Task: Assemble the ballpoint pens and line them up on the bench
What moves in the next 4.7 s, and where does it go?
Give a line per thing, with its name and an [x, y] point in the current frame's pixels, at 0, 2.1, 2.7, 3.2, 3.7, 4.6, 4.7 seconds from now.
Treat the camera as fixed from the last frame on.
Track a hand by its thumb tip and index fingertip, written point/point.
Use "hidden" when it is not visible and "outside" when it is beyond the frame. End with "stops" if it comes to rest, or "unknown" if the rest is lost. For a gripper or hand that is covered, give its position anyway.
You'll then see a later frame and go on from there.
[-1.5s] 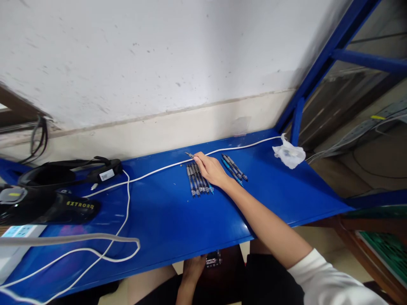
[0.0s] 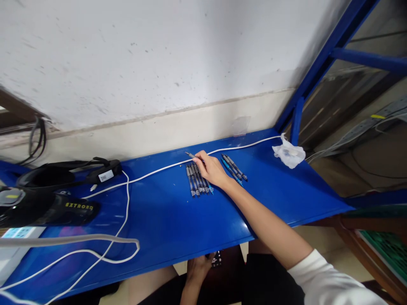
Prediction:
dark ballpoint pen with grey grip: [196, 159] [200, 158] [200, 157] [200, 157] [198, 158] [190, 161] [187, 160]

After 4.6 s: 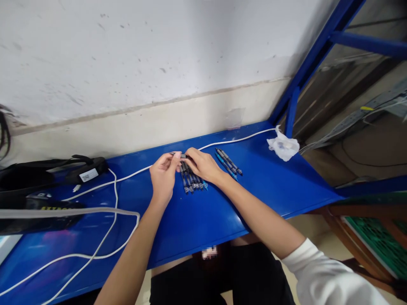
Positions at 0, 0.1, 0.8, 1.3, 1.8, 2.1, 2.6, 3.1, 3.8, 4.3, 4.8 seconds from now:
dark ballpoint pen with grey grip: [182, 157] [180, 156] [206, 143] [223, 149] [220, 150] [227, 141] [239, 158] [237, 161] [235, 164] stops
dark ballpoint pen with grey grip: [184, 180] [184, 180] [184, 180] [184, 180] [181, 180] [178, 181] [169, 169] [174, 164] [176, 165] [172, 167] [174, 162]
left hand: [180, 154]/[181, 156] [173, 154]/[175, 154] [172, 156]/[177, 157] [183, 163]/[181, 161] [180, 167]/[179, 160] [182, 171]/[181, 161] [171, 159]/[173, 152] [171, 161]/[171, 156] [166, 158]/[173, 152] [172, 159]/[169, 160] [178, 165]/[176, 151]
right hand: [185, 160]/[186, 162] [183, 161]/[186, 163] [211, 129]/[211, 137] [234, 134]/[233, 147] [226, 130]/[229, 147] [234, 131]/[220, 138] [232, 171]/[227, 154] [222, 164]/[218, 154] [180, 168]/[182, 167] [182, 169]/[184, 168] [185, 167]/[186, 163]

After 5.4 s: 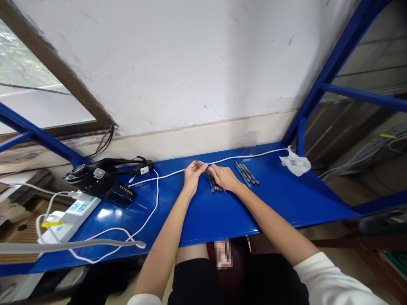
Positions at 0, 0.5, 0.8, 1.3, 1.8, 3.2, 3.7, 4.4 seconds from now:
dark ballpoint pen with grey grip: [206, 165] [205, 165] [205, 165] [204, 163] [195, 160] [200, 161] [196, 160] [205, 164]
left hand: [207, 165]/[204, 165] [205, 163]/[201, 163] [205, 162]/[204, 162] [205, 162]/[204, 161] [197, 158]/[196, 160] [208, 164]/[202, 159] [203, 161]/[198, 158] [210, 166]/[209, 164]
right hand: [209, 171]/[210, 172] [210, 171]/[205, 167] [209, 169]/[206, 168] [210, 167]/[207, 168] [210, 167]/[207, 163] [211, 168]/[208, 166] [211, 167]/[208, 165] [211, 170]/[212, 170]

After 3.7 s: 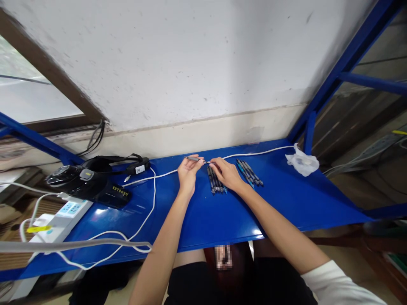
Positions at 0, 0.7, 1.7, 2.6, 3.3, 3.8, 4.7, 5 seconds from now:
dark ballpoint pen with grey grip: [196, 158] [205, 163] [205, 162] [206, 162] stops
left hand: [204, 161]/[197, 156] [211, 166]/[209, 163] [208, 163]/[204, 158] [205, 162]/[200, 156] [205, 161]/[201, 155] [206, 161]/[204, 158] [202, 160]/[203, 157] [202, 160]/[202, 157]
right hand: [212, 167]/[209, 164] [212, 169]/[213, 170] [211, 167]/[211, 168] [212, 167]/[210, 166] [211, 167]/[210, 167] [211, 167]/[210, 167] [210, 167]/[208, 171] [208, 167]/[212, 175]

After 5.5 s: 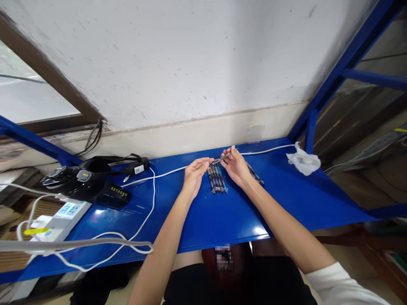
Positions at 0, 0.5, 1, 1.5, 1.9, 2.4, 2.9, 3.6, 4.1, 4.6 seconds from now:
dark ballpoint pen with grey grip: [222, 158] [239, 164] [240, 164] [235, 150] [254, 160] hidden hidden [257, 165] stops
dark ballpoint pen with grey grip: [211, 180] [211, 180] [209, 181] [208, 181] [205, 173] [205, 171] [205, 164] [202, 162] [207, 160] [207, 162]
left hand: [209, 163]/[208, 160] [204, 160]/[204, 161] [213, 170]/[211, 168] [208, 170]/[210, 168] [208, 174]/[209, 168] [203, 161]/[202, 157] [199, 160]/[196, 154] [201, 159]/[197, 157] [201, 158]/[201, 155] [203, 159]/[202, 154]
right hand: [232, 144]/[230, 152] [247, 148]/[250, 159] [248, 147]/[250, 158] [245, 140]/[237, 150] [250, 163]/[246, 155] [252, 168]/[247, 165] [254, 165]/[250, 163] [203, 167]/[205, 167] [208, 167]/[208, 168] [207, 169]/[206, 167]

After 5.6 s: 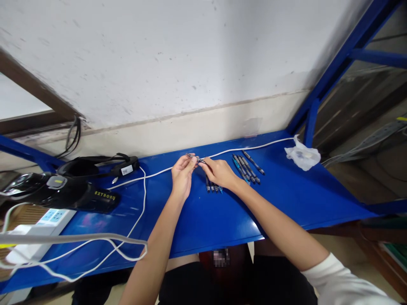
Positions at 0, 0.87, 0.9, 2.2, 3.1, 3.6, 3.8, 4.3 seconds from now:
dark ballpoint pen with grey grip: [198, 160] [197, 161] [197, 161] [187, 159] [193, 159] [195, 159] stops
left hand: [196, 159]/[193, 155] [194, 157]/[194, 161] [194, 157]/[194, 161] [172, 153]/[174, 150] [193, 158]/[187, 150] [195, 159]/[190, 151] [200, 162]/[197, 155] [201, 162]/[200, 158]

